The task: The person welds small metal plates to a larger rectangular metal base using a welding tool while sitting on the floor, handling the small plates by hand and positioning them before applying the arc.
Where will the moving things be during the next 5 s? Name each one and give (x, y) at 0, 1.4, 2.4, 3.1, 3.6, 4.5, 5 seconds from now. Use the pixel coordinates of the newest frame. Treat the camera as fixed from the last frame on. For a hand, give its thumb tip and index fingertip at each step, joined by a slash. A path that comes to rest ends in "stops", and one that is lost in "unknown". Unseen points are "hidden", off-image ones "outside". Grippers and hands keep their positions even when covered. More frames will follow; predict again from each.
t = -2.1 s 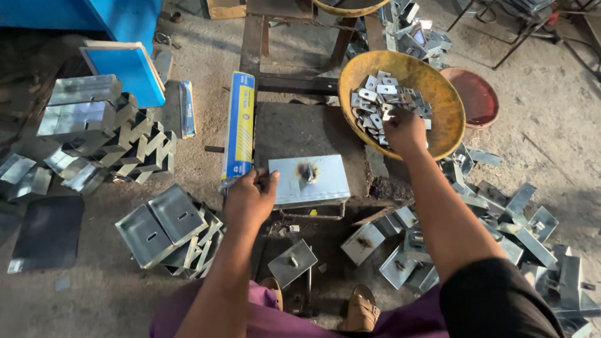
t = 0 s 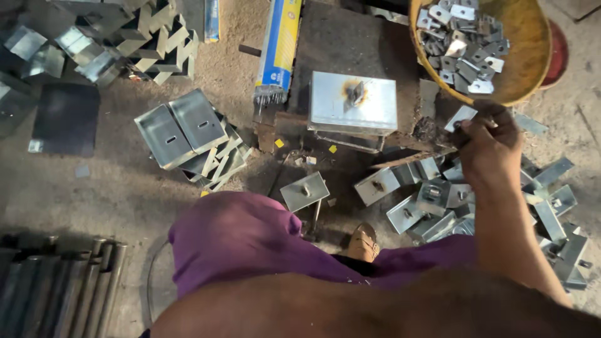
small metal plate with hole: (460, 118) (359, 159) (325, 125) (325, 124) (329, 124) stops
black welding electrode holder with cable: hidden hidden (509, 157) (376, 171) (368, 166) (374, 168) (370, 164)
right hand: (467, 123)/(478, 103) (544, 239)/(565, 232) (551, 181)/(517, 161) (358, 205)/(388, 166) (352, 198)/(382, 160) (356, 193)/(377, 158) (360, 190)/(377, 159)

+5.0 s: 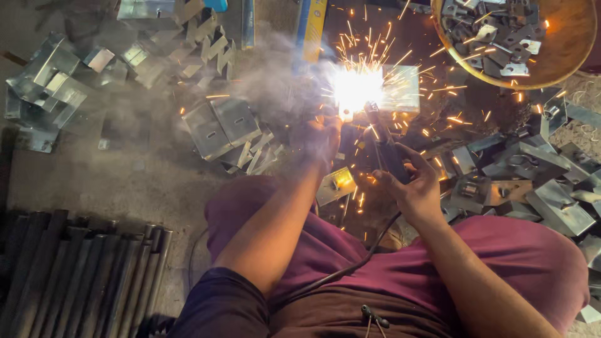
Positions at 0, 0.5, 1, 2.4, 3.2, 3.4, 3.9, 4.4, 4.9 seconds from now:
black welding electrode holder with cable: (388, 150) (388, 147) (409, 132) (348, 168) (348, 166) (347, 166) (351, 167) (566, 144) (489, 145)
left hand: (336, 114)/(332, 123) (336, 111)/(333, 122) (335, 110)/(334, 118) (281, 77)/(285, 95) (279, 75)/(282, 94) (277, 76)/(282, 89) (277, 75)/(281, 94) (290, 87)/(287, 91) (298, 112)/(289, 116)
right hand: (378, 174)/(396, 147) (380, 174)/(394, 145) (410, 181)/(411, 145) (337, 191)/(333, 171) (339, 193)/(338, 173) (340, 193)/(338, 173) (343, 191)/(342, 172) (579, 181)/outside (520, 159)/(479, 150)

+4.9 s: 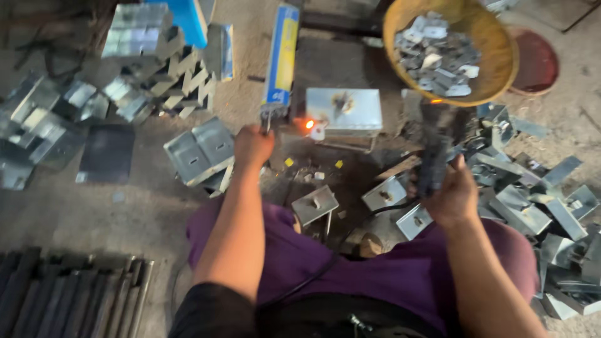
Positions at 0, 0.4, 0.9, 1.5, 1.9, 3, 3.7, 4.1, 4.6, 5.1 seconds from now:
rectangular metal box with center lug: (344, 111) (344, 111) (344, 111) (344, 111) (344, 111) (344, 111) (344, 111) (366, 115) (360, 114) (357, 115)
small metal plate with hole: (317, 132) (317, 132) (317, 132) (317, 132) (317, 132) (317, 132) hidden hidden (372, 85) (376, 91)
black welding electrode holder with cable: (435, 152) (440, 159) (452, 171) (427, 177) (423, 177) (433, 170) (483, 161) (521, 172) (520, 165) (532, 164)
thin welding electrode rod: (268, 124) (266, 145) (242, 182) (303, 182) (362, 176) (380, 175) (445, 134) (517, 98) (498, 89) (478, 106)
left hand: (272, 132)/(264, 136) (264, 180)/(255, 180) (206, 189)/(197, 196) (312, 179)/(309, 177) (348, 190)/(349, 186) (363, 195)/(346, 191) (397, 128)/(389, 125) (349, 96)/(355, 98) (351, 102)/(336, 100) (338, 111)/(328, 108)
right hand: (460, 162)/(428, 157) (422, 193)/(429, 151) (436, 185)/(458, 170) (416, 189)/(437, 166) (414, 191)/(427, 172) (421, 190)/(434, 166) (468, 171)/(475, 158) (523, 165)/(511, 169) (517, 163)/(510, 164) (497, 177)/(533, 155)

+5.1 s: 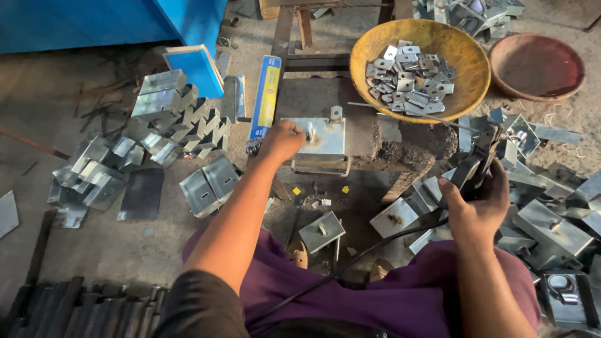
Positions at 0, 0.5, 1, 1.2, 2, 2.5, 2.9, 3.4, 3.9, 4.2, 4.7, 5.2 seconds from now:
rectangular metal box with center lug: (317, 138) (292, 137) stops
small metal plate with hole: (336, 114) (312, 109) stops
small metal plate with hole: hidden (260, 165) (268, 170) (266, 168) (266, 164) (269, 155) (270, 156) (275, 154) (275, 154) (274, 154) hidden hidden
black welding electrode holder with cable: (479, 164) (457, 172) (438, 174) (445, 174) (438, 170) (460, 169) (408, 190) (400, 197) (392, 196) (390, 192) (396, 188) (400, 187)
thin welding electrode rod: (413, 115) (397, 128) (385, 128) (385, 128) (387, 128) (404, 102) (344, 146) (334, 156) (331, 157) (332, 157) (335, 154) (344, 151)
left hand: (304, 136)/(298, 134) (271, 169)/(264, 155) (281, 169)/(278, 160) (279, 169)/(278, 157) (270, 157)/(272, 160) (274, 158)/(277, 159) (282, 158)/(278, 161) (286, 156)/(288, 160) (287, 157)/(286, 157) (284, 156)/(283, 156) (272, 154)/(259, 148) (275, 161)/(274, 150)
right hand: (444, 181)/(481, 155) (423, 191)/(449, 171) (409, 194)/(437, 164) (407, 187)/(442, 165) (408, 190)/(431, 162) (418, 186)/(465, 165) (380, 211)/(417, 173) (374, 220)/(407, 185) (370, 217)/(398, 182) (367, 215)/(391, 179) (371, 209)/(392, 186) (376, 206)/(398, 181)

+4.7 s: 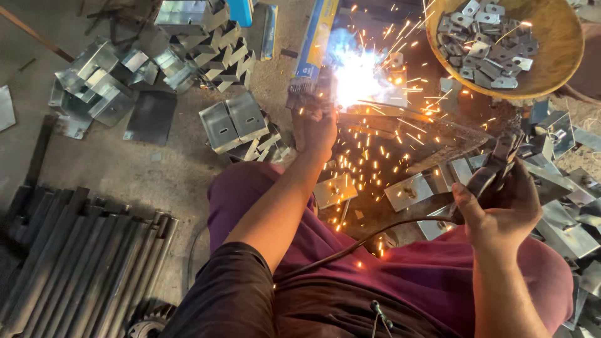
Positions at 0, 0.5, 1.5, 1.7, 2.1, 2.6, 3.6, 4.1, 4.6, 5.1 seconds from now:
black welding electrode holder with cable: (496, 169) (499, 168) (482, 186) (399, 193) (314, 196) (308, 183) (303, 188) (303, 186) (304, 187) (309, 178)
thin welding electrode rod: (427, 118) (438, 117) (451, 110) (388, 138) (322, 130) (318, 131) (314, 139) (311, 145) (319, 130) (320, 134)
left hand: (326, 105)/(311, 95) (330, 113)/(332, 100) (327, 104)/(323, 104) (306, 93)/(307, 97) (283, 85)/(288, 91) (282, 84)/(285, 89) (280, 82)/(285, 88) (277, 82)/(284, 90) (276, 81)/(280, 88) (291, 83)/(294, 90)
right hand: (457, 185)/(487, 166) (464, 184)/(494, 161) (427, 200)/(490, 159) (378, 216)/(410, 185) (324, 231)/(326, 186) (324, 213)/(315, 178) (321, 218)/(299, 178) (321, 215)/(307, 183) (318, 218)/(306, 179) (335, 194)/(341, 168)

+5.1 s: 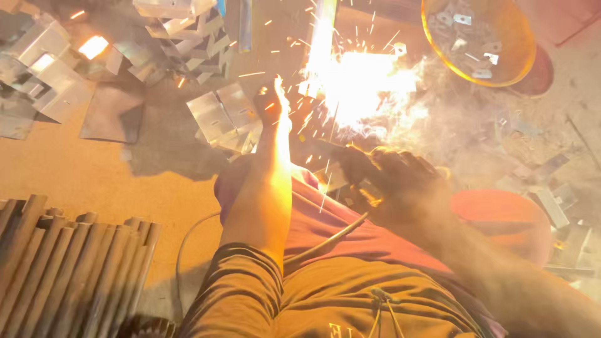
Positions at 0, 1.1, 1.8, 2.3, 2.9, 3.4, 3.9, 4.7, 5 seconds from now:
rectangular metal box with center lug: (377, 75) (426, 81) (537, 106) hidden hidden hidden hidden hidden hidden
black welding electrode holder with cable: (338, 161) (508, 283) (529, 326) (579, 295) hidden hidden hidden hidden hidden
thin welding electrode rod: (334, 122) (501, 221) (457, 229) (475, 238) (484, 248) hidden hidden hidden hidden
rectangular metal box with center lug: hidden hidden hidden hidden (438, 169) (418, 182) (428, 179) (409, 122) (395, 94)
left hand: (280, 78)/(282, 85) (365, 85)/(363, 98) (500, 81)/(485, 85) (443, 100)/(431, 97) (410, 124)/(402, 119) (416, 124)/(407, 117) (420, 122)/(412, 114) (346, 71)/(345, 79) (354, 91)/(341, 97)
right hand: (363, 175)/(374, 149) (517, 269)/(508, 275) (536, 300)/(527, 305) (597, 281)/(588, 281) (432, 187)/(432, 191) (423, 176)/(425, 176) (436, 178)/(438, 174) (458, 116)/(466, 109) (417, 113)/(431, 99)

